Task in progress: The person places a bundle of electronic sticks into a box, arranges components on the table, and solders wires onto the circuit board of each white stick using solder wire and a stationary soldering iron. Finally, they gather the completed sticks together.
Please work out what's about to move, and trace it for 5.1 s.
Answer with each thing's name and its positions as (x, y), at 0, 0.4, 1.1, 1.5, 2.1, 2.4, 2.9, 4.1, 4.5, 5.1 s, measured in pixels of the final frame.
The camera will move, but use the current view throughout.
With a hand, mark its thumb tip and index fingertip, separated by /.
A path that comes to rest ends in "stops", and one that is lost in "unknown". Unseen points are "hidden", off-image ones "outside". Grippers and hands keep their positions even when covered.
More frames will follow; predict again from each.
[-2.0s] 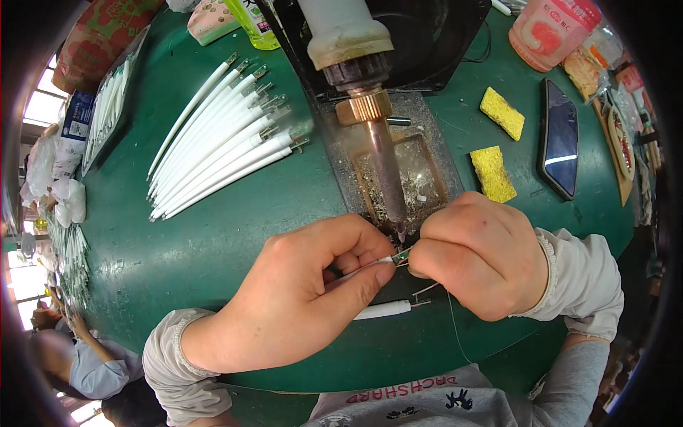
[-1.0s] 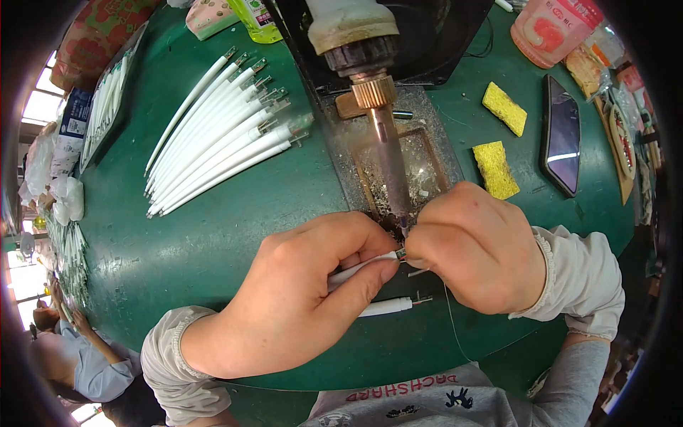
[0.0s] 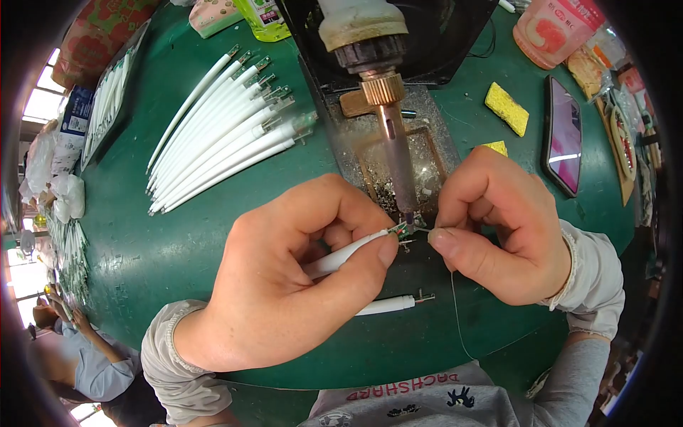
white stick with circuit board: (322, 266) (324, 267) (331, 269) (332, 274) (327, 256) (328, 259) (319, 268) (320, 291) stops
white stick with circuit board: (232, 171) (232, 171) (232, 171) (232, 171) (232, 171) (232, 171) (232, 171) (260, 186) (332, 283) (333, 281)
thin solder wire: (452, 285) (452, 286) (454, 288) (452, 291) (442, 281) (440, 281) (466, 281) (463, 287) (443, 292) (457, 316)
left hand: (377, 258)/(371, 242) (377, 263)/(373, 248) (384, 267)/(378, 254) (384, 271)/(383, 254) (384, 251)/(370, 233) (385, 253)/(370, 234) (372, 264)/(367, 247) (295, 187)/(290, 165) (378, 284)/(378, 259) (388, 275)/(384, 260)
right hand: (444, 248)/(452, 220) (447, 251)/(454, 220) (426, 269)/(428, 219) (429, 261)/(431, 232) (443, 239)/(445, 211) (441, 246)/(446, 211) (450, 228)/(456, 204) (441, 245)/(453, 217) (436, 267)/(431, 245) (428, 268)/(431, 252)

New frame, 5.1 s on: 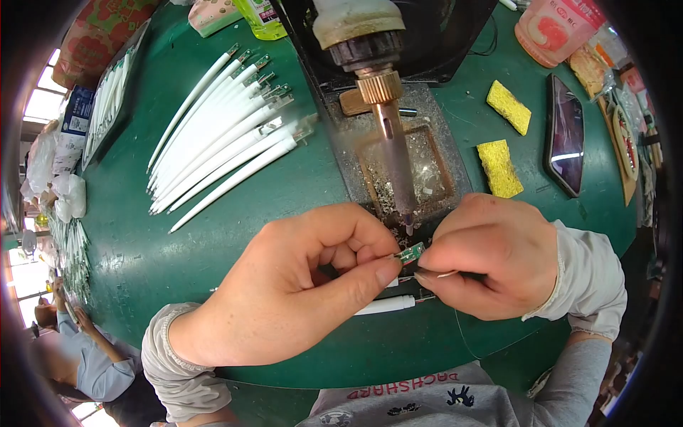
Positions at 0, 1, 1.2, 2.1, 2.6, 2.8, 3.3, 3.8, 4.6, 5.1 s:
white stick with circuit board: (331, 282) (330, 274) (332, 281) (322, 252) (319, 255) (321, 258) (323, 257) (331, 270) (339, 302) (343, 293)
thin solder wire: (457, 317) (458, 326) (462, 306) (432, 288) (442, 287) (440, 287) (452, 284) (454, 305) (457, 334) (459, 321)
left hand: (387, 275)/(383, 260) (388, 273)/(382, 255) (382, 278)/(378, 257) (376, 239)/(371, 229) (378, 240)/(374, 227) (381, 244)/(373, 228) (376, 243)/(371, 232) (383, 261)/(381, 243) (388, 304)/(392, 279) (394, 297)/(397, 271)
right hand: (428, 268)/(431, 252) (444, 283)/(427, 278) (430, 261)/(429, 256) (439, 260)/(443, 220) (433, 244)/(437, 230) (433, 247)/(437, 231) (446, 251)/(445, 222) (429, 259)/(435, 246) (446, 288)/(443, 291) (440, 280)/(438, 281)

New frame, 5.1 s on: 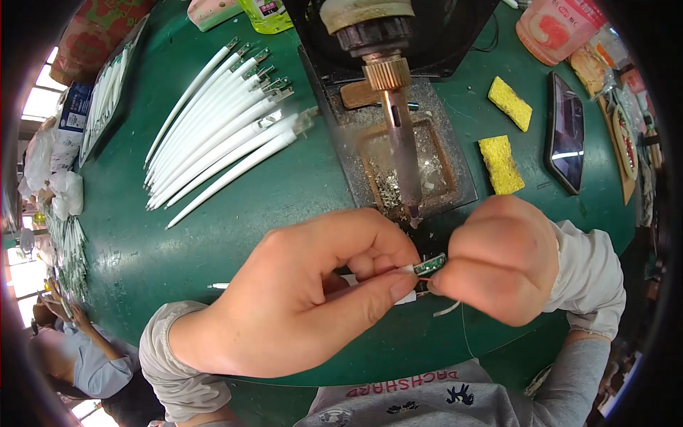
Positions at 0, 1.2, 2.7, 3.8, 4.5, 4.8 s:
white stick with circuit board: (347, 288) (338, 253) (317, 274) hidden hidden hidden
white stick with circuit board: (236, 170) (236, 170) (236, 170) (329, 282) stops
thin solder wire: (463, 317) (452, 282) (472, 279) (438, 288) stops
left hand: (397, 293)/(401, 266) (392, 248)/(380, 231) (377, 274)/(380, 256) (379, 281)/(375, 254) (384, 279)/(384, 259) (381, 285)/(389, 265)
right hand: (443, 276)/(443, 276) (447, 247)/(457, 218) (450, 224)/(459, 205) (438, 266)/(431, 237) (434, 270)/(431, 243) (435, 275)/(431, 250)

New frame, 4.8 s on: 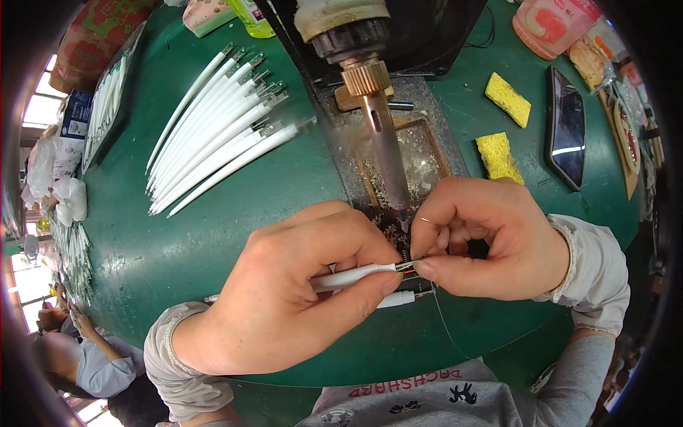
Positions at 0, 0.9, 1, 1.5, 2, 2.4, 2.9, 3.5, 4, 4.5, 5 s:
white stick with circuit board: (326, 282) (318, 252) (317, 249) (316, 251) (325, 265) (332, 276) (336, 286) (328, 260) (318, 246) (306, 238) (326, 275)
thin solder wire: (434, 290) (448, 287) (447, 288) (445, 289) (459, 293) (455, 308) (459, 319) (454, 292) (444, 284) (441, 281) (459, 278)
left hand: (376, 287)/(384, 266) (383, 253)/(372, 235) (380, 250)/(368, 233) (379, 254)/(367, 235) (373, 268)/(369, 249) (380, 278)/(380, 253) (385, 291)/(383, 262) (382, 259)/(378, 238) (372, 233)/(372, 220) (358, 232)/(359, 229) (374, 276)/(373, 245)
right hand: (431, 276)/(426, 251) (441, 249)/(448, 223) (441, 249)/(448, 222) (446, 253)/(456, 223) (444, 257)/(440, 213) (425, 264)/(422, 243) (434, 277)/(432, 266) (454, 261)/(458, 231) (441, 239)/(443, 214) (441, 238)/(447, 206) (449, 217)/(454, 194)

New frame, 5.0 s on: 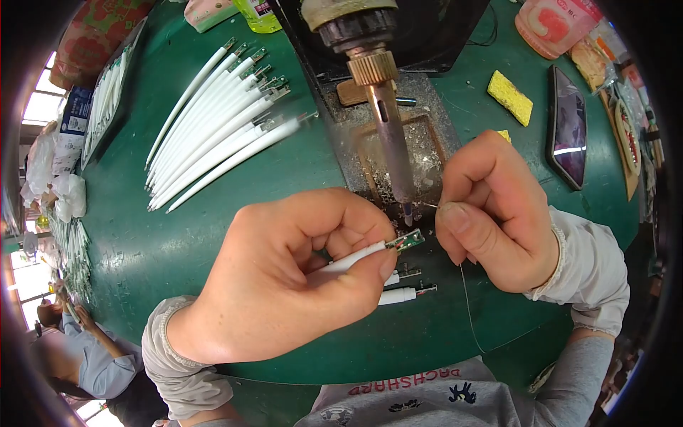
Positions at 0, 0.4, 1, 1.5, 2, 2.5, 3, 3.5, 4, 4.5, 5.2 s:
white stick with circuit board: (329, 270) (307, 277) (310, 265) stops
white stick with circuit board: (236, 158) (236, 158) (249, 178) (329, 282) (329, 283) (332, 284) (340, 285) (327, 269) (321, 255) (321, 258) (339, 273)
thin solder wire: (463, 273) (462, 274) (458, 287) (438, 286) (436, 286) (433, 286) (440, 290) (453, 279) (446, 282) (446, 284) (458, 310)
left hand: (378, 272)/(376, 240) (382, 286)/(396, 263) (292, 161)/(289, 143) (377, 280)/(375, 254) (380, 282)/(385, 257) (380, 281)/(384, 261) (389, 285)/(395, 263) (376, 265)/(371, 245) (368, 247)/(361, 234) (365, 257)/(361, 238) (372, 272)/(375, 256)
right hand: (454, 213)/(458, 190) (448, 218)/(454, 194) (438, 252)/(448, 227) (436, 262)/(429, 237) (430, 267)/(424, 242) (433, 269)/(427, 241) (425, 270)/(425, 243) (452, 234)/(450, 207) (446, 240)/(452, 214) (452, 240)/(459, 213) (428, 251)/(419, 235)

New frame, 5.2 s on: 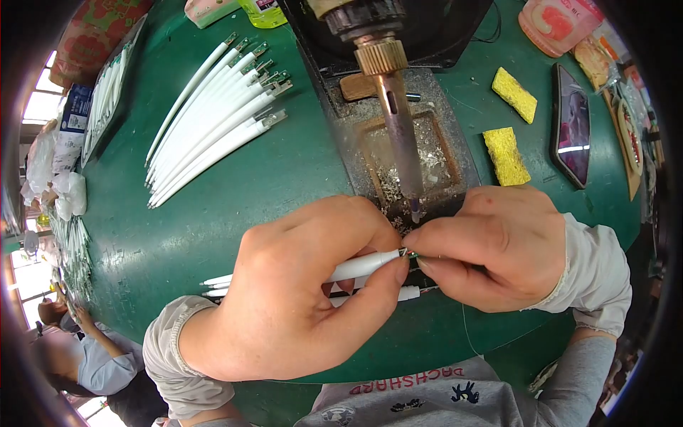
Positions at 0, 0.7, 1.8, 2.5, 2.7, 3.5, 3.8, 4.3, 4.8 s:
white stick with circuit board: (341, 271) (337, 258) (321, 244) (321, 266) (319, 266) (301, 252) hidden hidden hidden
white stick with circuit board: (213, 158) (213, 158) (213, 158) (213, 158) (213, 158) (225, 174) (304, 262) (325, 277) (330, 278)
thin solder wire: (463, 310) (461, 285) (451, 272) (460, 273) (460, 274) (459, 284) (445, 288) (433, 292) (434, 291)
left hand: (375, 271)/(378, 254) (383, 267)/(382, 240) (378, 238)/(369, 223) (368, 261)/(367, 239) (375, 261)/(373, 237) (269, 159)/(259, 149) (333, 252)/(340, 236) (380, 279)/(380, 251) (384, 278)/(388, 255)
right hand: (433, 249)/(424, 232) (457, 248)/(463, 226) (454, 222)/(460, 194) (452, 219)/(455, 193) (452, 218)/(456, 193) (443, 234)/(454, 210) (433, 260)/(427, 213) (435, 264)/(429, 234) (431, 267)/(428, 236)

